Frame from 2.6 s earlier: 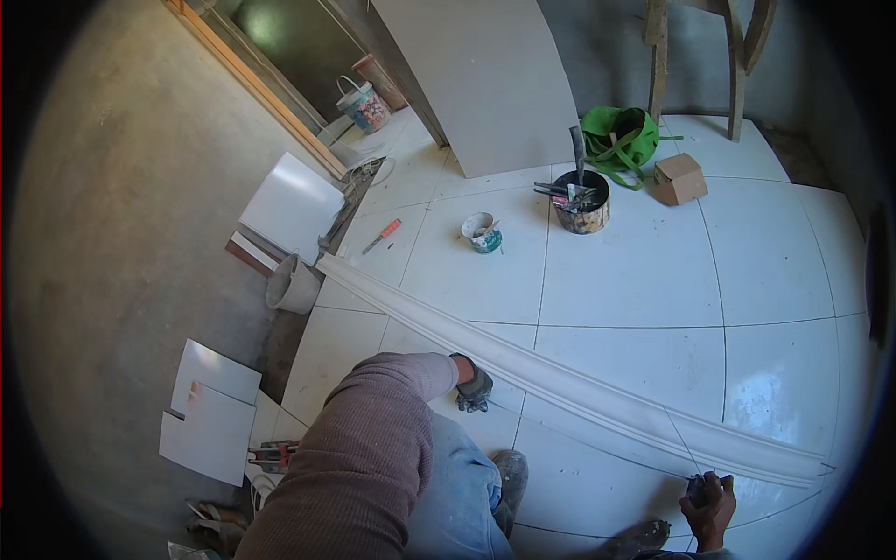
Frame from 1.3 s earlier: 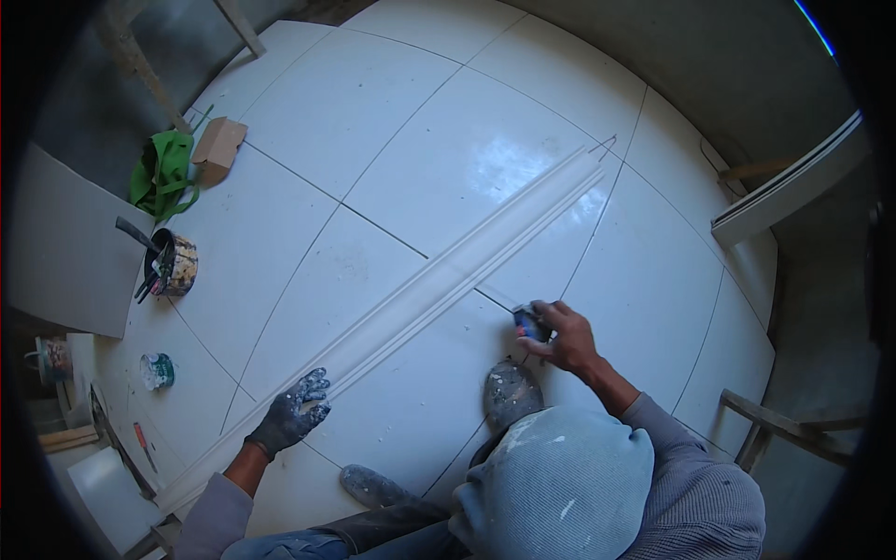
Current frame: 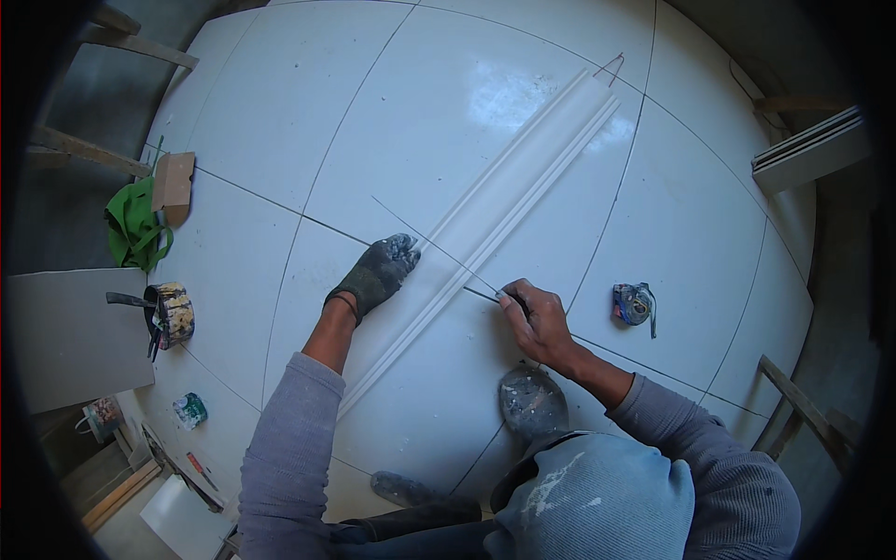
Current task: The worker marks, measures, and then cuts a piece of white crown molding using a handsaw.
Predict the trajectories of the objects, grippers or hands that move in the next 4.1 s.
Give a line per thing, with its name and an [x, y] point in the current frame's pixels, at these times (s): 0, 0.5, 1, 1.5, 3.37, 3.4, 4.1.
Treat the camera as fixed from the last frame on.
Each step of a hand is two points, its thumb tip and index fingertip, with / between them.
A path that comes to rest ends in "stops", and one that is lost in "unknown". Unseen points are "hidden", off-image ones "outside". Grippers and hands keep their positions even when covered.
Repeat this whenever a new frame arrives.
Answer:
long white crown molding: [431, 283] [427, 295] [421, 294] [420, 294] [421, 291] [421, 291] [414, 304]
narrow handsaw: [459, 263] [449, 258] [444, 255] [446, 254] [444, 259] [444, 259] [475, 274]
left hand: [418, 254]/[403, 241] [424, 253]/[421, 255] [420, 249]/[415, 245] [423, 241]/[418, 254] [417, 252]/[421, 243] stops
right hand: [506, 297]/[508, 297] [491, 292]/[496, 290] [487, 290]/[493, 288] [488, 291]/[494, 289] [483, 294]/[494, 294] [483, 294]/[493, 294] [519, 315]/[528, 317]

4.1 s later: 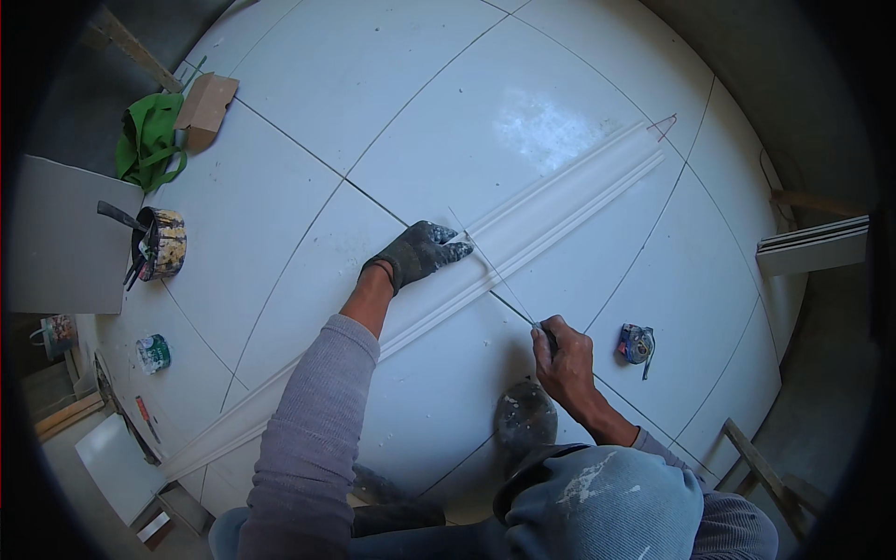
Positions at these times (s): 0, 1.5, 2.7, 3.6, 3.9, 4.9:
narrow handsaw: [505, 286] [489, 264] [503, 283] [502, 279] [490, 273] [511, 299]
left hand: [464, 251]/[457, 245] [467, 264]/[455, 244] [460, 260]/[446, 238] stops
right hand: [539, 333]/[546, 337] [518, 306]/[524, 310] [537, 332]/[544, 334] [534, 330]/[539, 332] [520, 322]/[528, 327] [545, 351]/[551, 355]

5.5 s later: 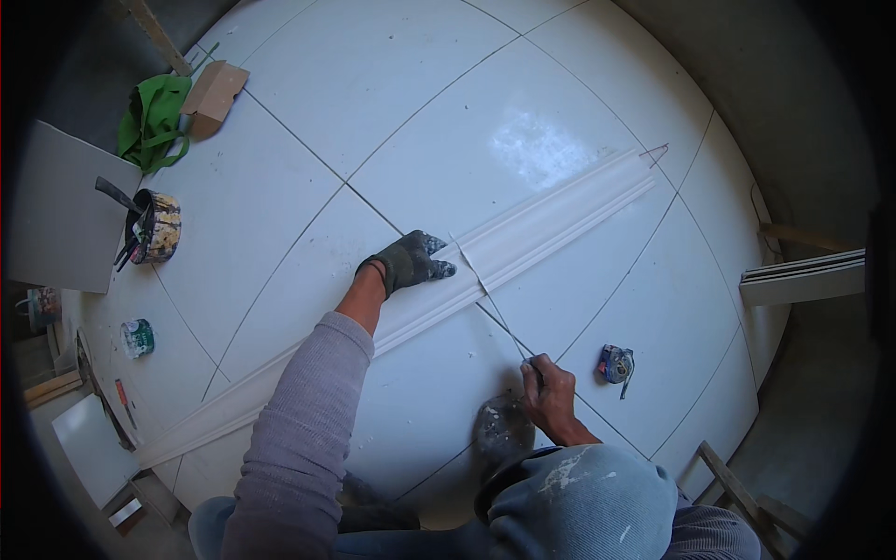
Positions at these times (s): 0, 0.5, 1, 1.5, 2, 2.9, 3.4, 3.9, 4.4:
long white crown molding: [413, 304] [415, 307] [411, 309] [413, 310] [411, 309] [303, 374] [277, 381] [263, 395] [245, 398]
narrow handsaw: [501, 315] [486, 292] [481, 283] [480, 281] [488, 295] [521, 337] [545, 303] [522, 279] [470, 307]
left hand: [453, 274]/[434, 249] [455, 277]/[436, 251] [452, 274]/[437, 251] [457, 275]/[438, 250] [453, 274]/[440, 252] [449, 284]/[455, 240] [452, 328]/[446, 287] [496, 367]/[508, 328] [315, 414]/[322, 372]
right hand: [526, 367]/[531, 371] [512, 337]/[519, 343] [505, 326]/[512, 333] [502, 326]/[512, 333] [511, 337]/[520, 345] [533, 371]/[535, 375] [560, 345]/[556, 351] [544, 323]/[541, 334] [488, 330]/[493, 325]

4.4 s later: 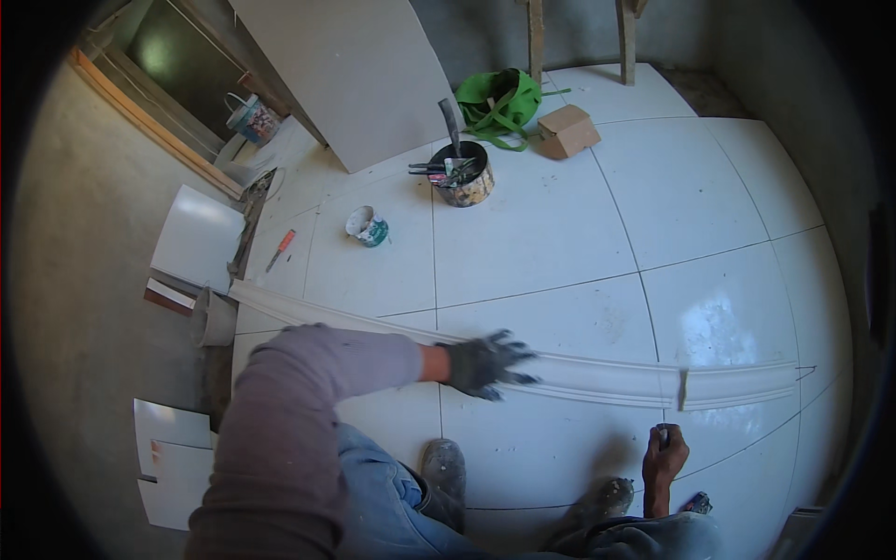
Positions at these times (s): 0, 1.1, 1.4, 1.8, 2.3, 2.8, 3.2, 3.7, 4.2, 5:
long white crown molding: [441, 346] [492, 301] [557, 286] [551, 275] [475, 289] stops
narrow handsaw: [665, 406] [717, 412] [688, 338] [737, 409] [650, 383] [490, 327] [538, 397] stops
tape measure: [697, 505] [697, 505] [697, 505] [697, 505] [627, 438] [549, 364] [481, 398] [506, 370] [520, 370] [625, 345]
left hand: [501, 401]/[538, 378] [457, 287]/[449, 283] [547, 276]/[535, 267] [561, 262]/[557, 261] [561, 339]/[565, 319] [516, 370]/[539, 358] [450, 396]/[457, 374] [467, 364]/[464, 338] [448, 371]/[452, 373] [308, 297]/[311, 298]
right hand: [656, 431]/[660, 431] [705, 445]/[712, 441] [702, 378]/[707, 365] [724, 435]/[738, 423] [744, 478]/[749, 464] [509, 397]/[531, 348] [574, 419]/[572, 396] [473, 402]/[460, 334] [441, 382]/[467, 370] [608, 342]/[604, 348]

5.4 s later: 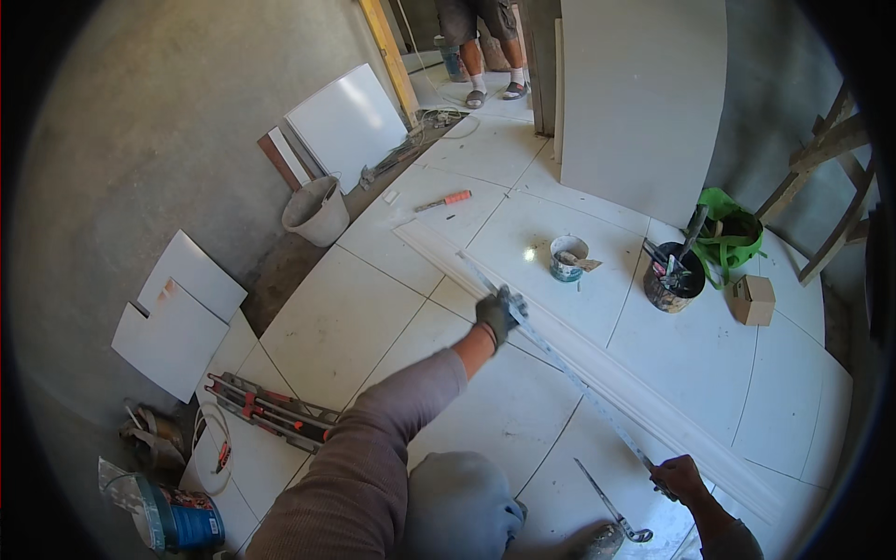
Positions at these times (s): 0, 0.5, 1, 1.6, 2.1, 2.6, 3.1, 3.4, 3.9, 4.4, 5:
tape measure: [664, 482] [700, 494] [695, 498] [692, 493] [698, 492] [702, 491] [692, 490] [690, 488] [682, 487] [670, 488] [665, 484]
left hand: [507, 285]/[513, 289] [443, 284]/[456, 283] [450, 284]/[466, 285] [470, 285]/[472, 301] [468, 290]/[469, 301] [471, 295]/[469, 302] [453, 300]/[443, 301] [574, 350]/[579, 336] [647, 407]/[644, 400] [663, 436]/[659, 424] [664, 447]/[654, 427]
right hand: [653, 472]/[654, 482] [684, 487]/[687, 493] [687, 493]/[689, 501] [685, 487]/[686, 495] [691, 487]/[692, 495] [696, 488]/[696, 493] [687, 490]/[695, 494] [693, 478]/[695, 480] stops

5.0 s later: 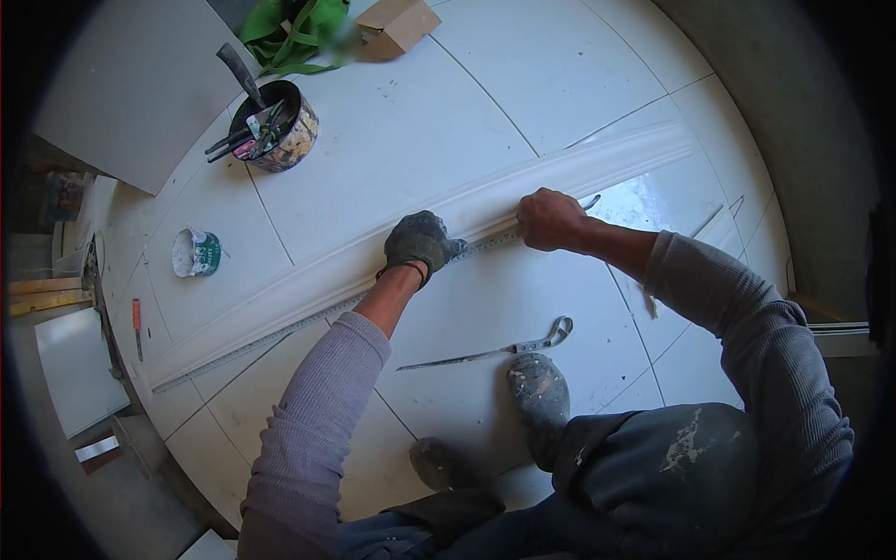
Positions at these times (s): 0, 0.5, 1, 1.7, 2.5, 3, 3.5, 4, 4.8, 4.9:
tape measure: [532, 228] [541, 223] [546, 211] [555, 220] [532, 231] [556, 234] [550, 223] stops
left hand: [464, 242]/[434, 238] [471, 243]/[462, 238] [470, 235]/[480, 248] [415, 261]/[432, 265] [416, 263]/[417, 270] stops
right hand: [537, 229]/[534, 223] [535, 226]/[546, 220] [534, 218]/[544, 213] [527, 229]/[534, 225] [529, 231]/[527, 228] [481, 240]/[482, 235] [475, 234]/[477, 220] [478, 236]/[477, 226] stops

